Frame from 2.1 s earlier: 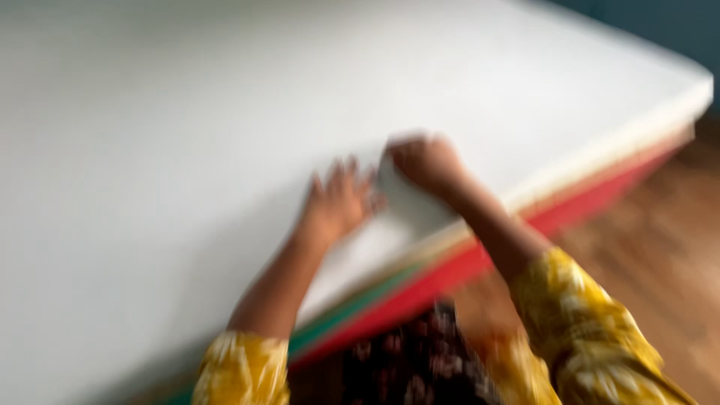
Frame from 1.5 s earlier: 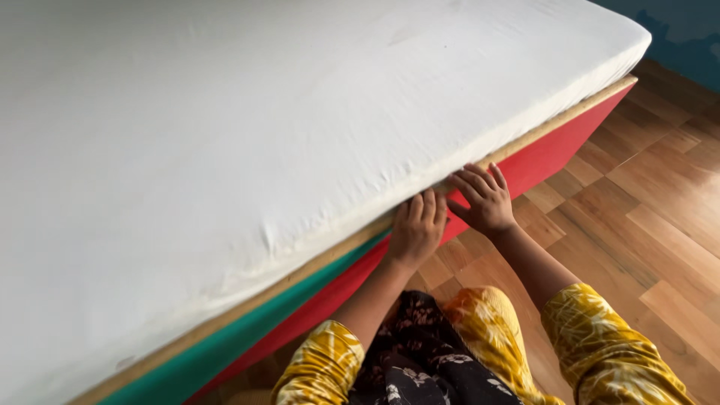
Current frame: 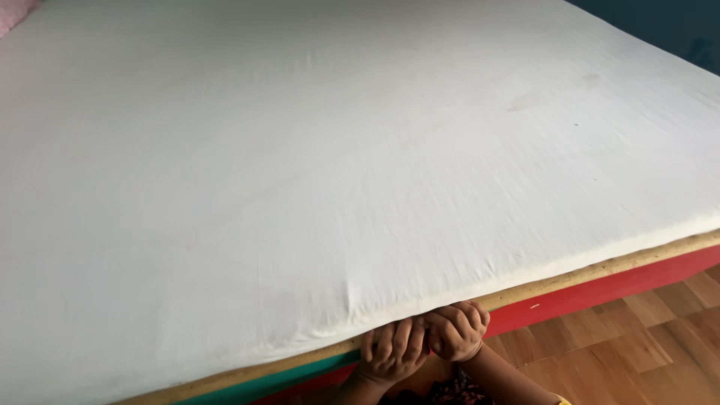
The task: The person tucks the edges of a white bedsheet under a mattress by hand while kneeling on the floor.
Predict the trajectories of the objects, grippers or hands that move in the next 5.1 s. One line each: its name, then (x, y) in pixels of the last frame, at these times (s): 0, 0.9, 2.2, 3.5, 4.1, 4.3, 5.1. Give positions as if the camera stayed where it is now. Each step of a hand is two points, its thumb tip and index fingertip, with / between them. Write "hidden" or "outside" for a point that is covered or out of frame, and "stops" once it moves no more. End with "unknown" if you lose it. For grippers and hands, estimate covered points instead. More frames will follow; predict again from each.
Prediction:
white bedsheet: (326, 163) (270, 211) (210, 190) (308, 158) (328, 175) (330, 183) (406, 141)
left hand: (427, 335)/(419, 315) (355, 341)/(339, 319) (280, 356)/(262, 332) (446, 316)/(435, 300) (440, 321)/(435, 297) (475, 336)/(474, 307) (582, 265)/(560, 262)
right hand: (431, 320)/(428, 313) (351, 340)/(351, 328) (289, 359)/(285, 347) (453, 309)/(452, 298) (441, 304)/(444, 291) (464, 318)/(461, 295) (591, 262)/(592, 249)

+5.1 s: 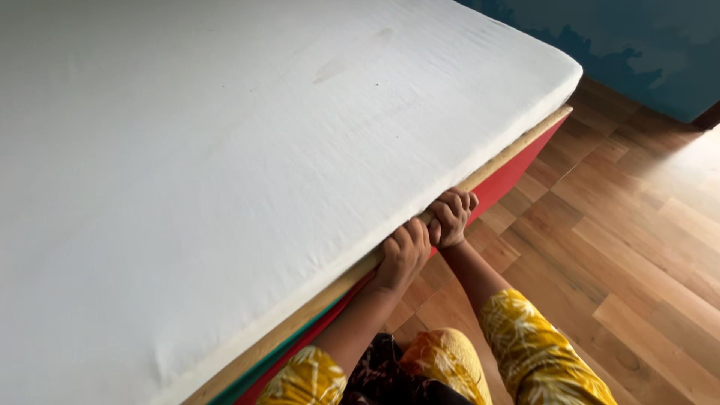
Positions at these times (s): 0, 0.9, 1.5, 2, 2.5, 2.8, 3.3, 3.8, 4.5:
white bedsheet: (219, 152) (239, 157) (238, 156) (269, 139) (298, 104) (226, 154) (180, 177) (175, 170) (125, 268)
left hand: (425, 222)/(408, 225) (474, 182)/(467, 174) (464, 193)/(468, 167) (479, 189)/(474, 173) (491, 162)/(480, 158) (444, 229)/(454, 197) (406, 263)/(399, 245) (403, 252)/(400, 234) (281, 346)/(267, 329)
right hand: (430, 217)/(430, 204) (483, 171)/(486, 163) (477, 179)/(486, 157) (501, 178)/(515, 138) (502, 172)/(513, 140) (483, 184)/(507, 138) (393, 238)/(395, 232) (395, 234)/(399, 225) (281, 335)/(283, 329)

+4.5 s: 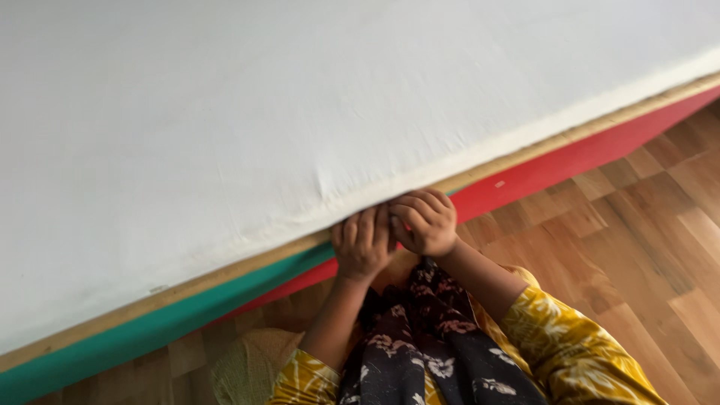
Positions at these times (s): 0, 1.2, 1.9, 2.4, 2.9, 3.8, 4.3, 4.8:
white bedsheet: (281, 113) (221, 152) (222, 129) (261, 127) (317, 73) (333, 58) (393, 5) (304, 73)
left hand: (394, 219)/(381, 203) (294, 256)/(274, 241) (287, 247)/(264, 232) (408, 232)/(395, 203) (481, 176)/(458, 167) (529, 168)/(538, 140) (550, 140)/(547, 127) (457, 200)/(455, 172)
right hand: (392, 211)/(395, 207) (305, 266)/(296, 245) (288, 248)/(290, 238) (427, 203)/(423, 189) (493, 167)/(496, 167) (576, 127)/(579, 125) (580, 121)/(583, 123) (513, 163)/(514, 146)

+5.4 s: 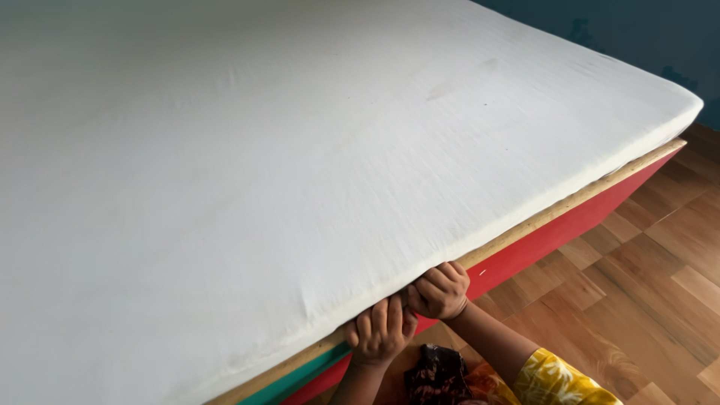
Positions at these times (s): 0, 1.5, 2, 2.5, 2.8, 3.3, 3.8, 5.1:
white bedsheet: (281, 169) (214, 251) (185, 279) (141, 254) (179, 255) (251, 243) (303, 189) (361, 146)
left hand: (408, 308)/(392, 290) (275, 358)/(266, 355) (224, 404)/(197, 393) outside/(167, 404) outside (396, 327)/(384, 304) (431, 293)/(411, 271) (527, 208)/(511, 215)
right hand: (411, 281)/(418, 279) (283, 360)/(292, 351) outside/(243, 393) outside/(199, 396) outside/(189, 401) (396, 303)/(394, 289) (455, 267)/(451, 263) (546, 206)/(546, 201)

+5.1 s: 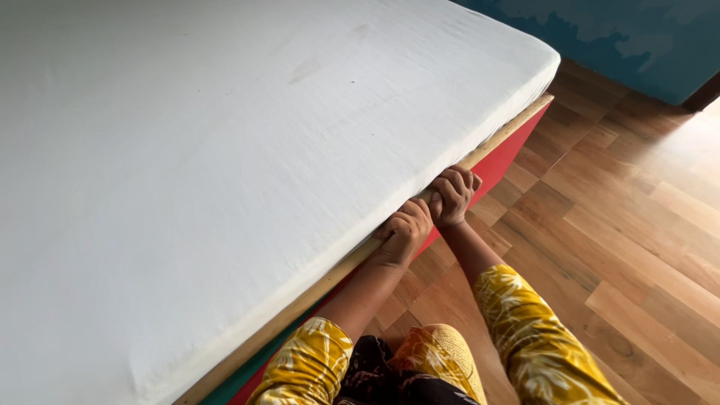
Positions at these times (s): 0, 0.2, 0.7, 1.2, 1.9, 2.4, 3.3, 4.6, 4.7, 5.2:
white bedsheet: (219, 158) (210, 160) (170, 188) (235, 140) (234, 170) (253, 127) (209, 155) (28, 345) (12, 351) outside
left hand: (412, 197)/(398, 206) (412, 192)/(399, 203) (404, 252)/(418, 217) (450, 168)/(442, 172) (416, 238)/(417, 221) (361, 274)/(348, 267) (257, 354)/(234, 342) outside outside outside
right hand: (432, 190)/(433, 183) (433, 187)/(435, 181) (434, 205)/(433, 180) (486, 144)/(488, 140) (420, 227)/(417, 204) (350, 246)/(357, 242) (276, 349)/(265, 339) outside outside outside

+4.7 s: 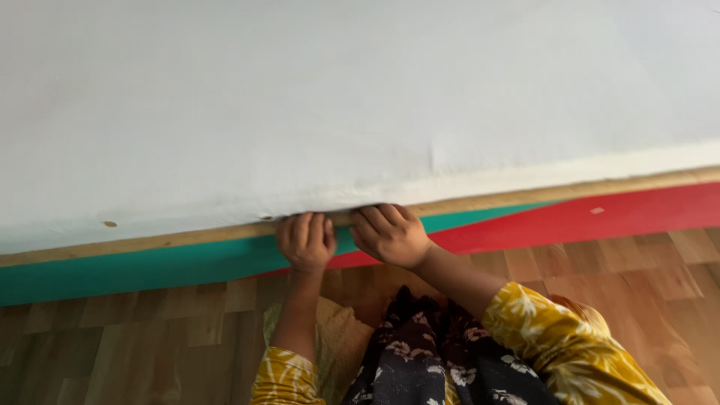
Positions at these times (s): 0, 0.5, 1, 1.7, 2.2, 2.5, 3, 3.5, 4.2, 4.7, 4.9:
white bedsheet: (343, 107) (297, 92) (295, 117) (320, 83) (336, 96) (381, 73) (373, 95) (356, 91) (333, 113) (322, 114) (314, 117)
left hand: (326, 215)/(318, 211) (327, 216)/(318, 201) (311, 209)/(281, 182) (338, 174)/(314, 153) (516, 192)/(528, 117) (508, 142)/(523, 127) (502, 179)/(535, 156) (359, 190)/(325, 147) (371, 214)/(353, 189) (395, 215)/(379, 195) (393, 214)/(379, 194)
right hand: (354, 225)/(357, 211) (353, 213)/(356, 206) (344, 214)/(337, 172) (344, 191)/(368, 143) (545, 186)/(561, 97) (558, 162)/(573, 123) (533, 188)/(591, 134) (353, 195)/(352, 135) (379, 224)/(373, 193) (397, 219)/(400, 196) (398, 214)/(401, 197)

